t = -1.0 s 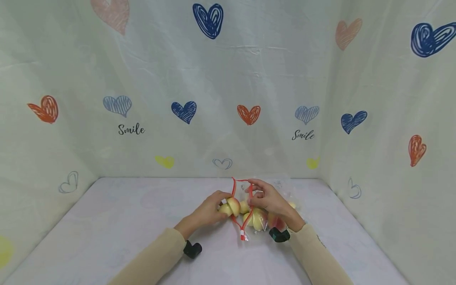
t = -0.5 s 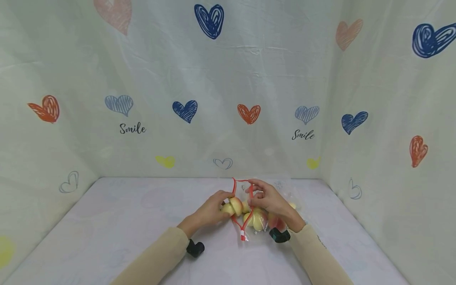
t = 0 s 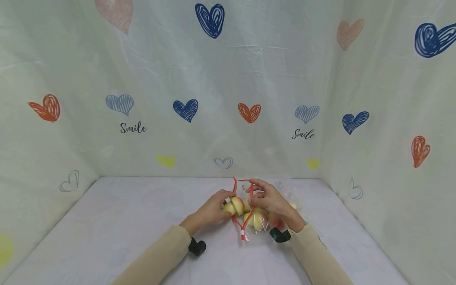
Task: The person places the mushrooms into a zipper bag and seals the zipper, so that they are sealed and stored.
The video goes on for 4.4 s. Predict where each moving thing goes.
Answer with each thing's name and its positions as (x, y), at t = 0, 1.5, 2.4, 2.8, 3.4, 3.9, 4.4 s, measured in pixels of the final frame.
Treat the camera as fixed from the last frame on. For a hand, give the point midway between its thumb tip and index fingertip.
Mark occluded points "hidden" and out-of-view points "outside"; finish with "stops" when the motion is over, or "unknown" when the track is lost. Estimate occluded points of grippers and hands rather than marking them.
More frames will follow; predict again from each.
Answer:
yellow mushroom with pink cap: (234, 207) (239, 205) (241, 204) (242, 204) stops

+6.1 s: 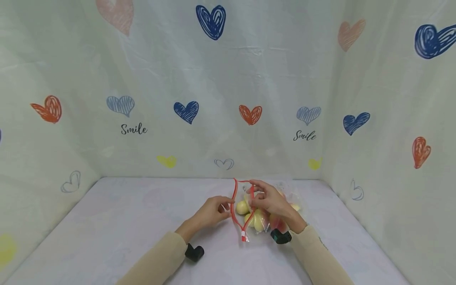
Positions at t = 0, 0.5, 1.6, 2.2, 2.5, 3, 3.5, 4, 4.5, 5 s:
left hand: (230, 211) (231, 217) (236, 226) (236, 229) (237, 231) (241, 236) (241, 237) (241, 240) (242, 239) (244, 228)
right hand: (247, 193) (246, 193) (247, 192) (247, 193) (247, 194) (248, 205) (249, 212) (251, 217) (254, 226) (250, 230)

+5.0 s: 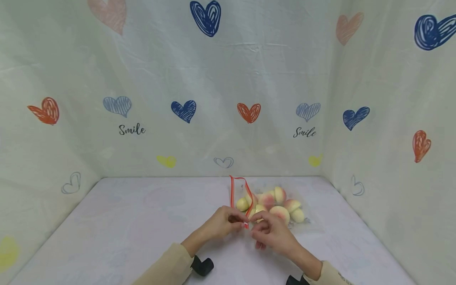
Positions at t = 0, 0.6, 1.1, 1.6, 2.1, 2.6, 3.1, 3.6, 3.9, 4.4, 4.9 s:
left hand: (244, 228) (246, 223) stops

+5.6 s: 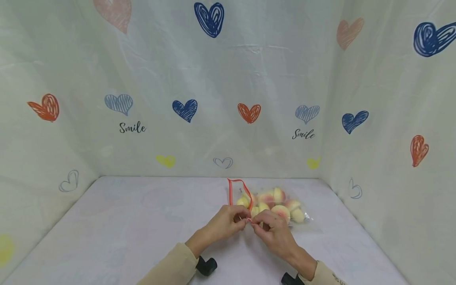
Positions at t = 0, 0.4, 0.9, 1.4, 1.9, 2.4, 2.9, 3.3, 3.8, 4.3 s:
left hand: (246, 224) (245, 223) (246, 223) (244, 221) (242, 219) (241, 217) (238, 215) (236, 215) (234, 213) (232, 212)

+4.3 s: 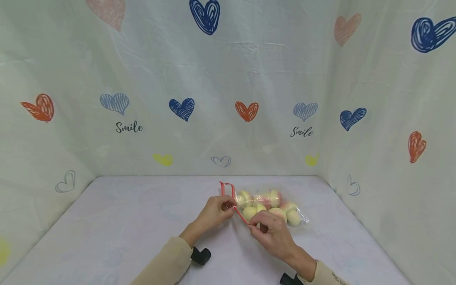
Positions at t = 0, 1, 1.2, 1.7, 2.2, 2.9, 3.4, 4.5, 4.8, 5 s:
left hand: (231, 211) (230, 208) (229, 207) (228, 205) (228, 205) (228, 203) (225, 201) (223, 197) stops

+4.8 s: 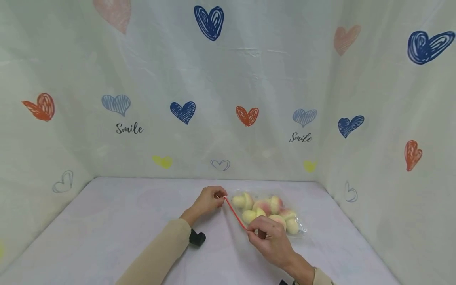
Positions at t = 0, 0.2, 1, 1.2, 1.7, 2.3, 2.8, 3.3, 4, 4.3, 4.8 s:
left hand: (222, 200) (222, 199) (222, 196) (222, 196) (220, 194) (220, 194) (218, 193) stops

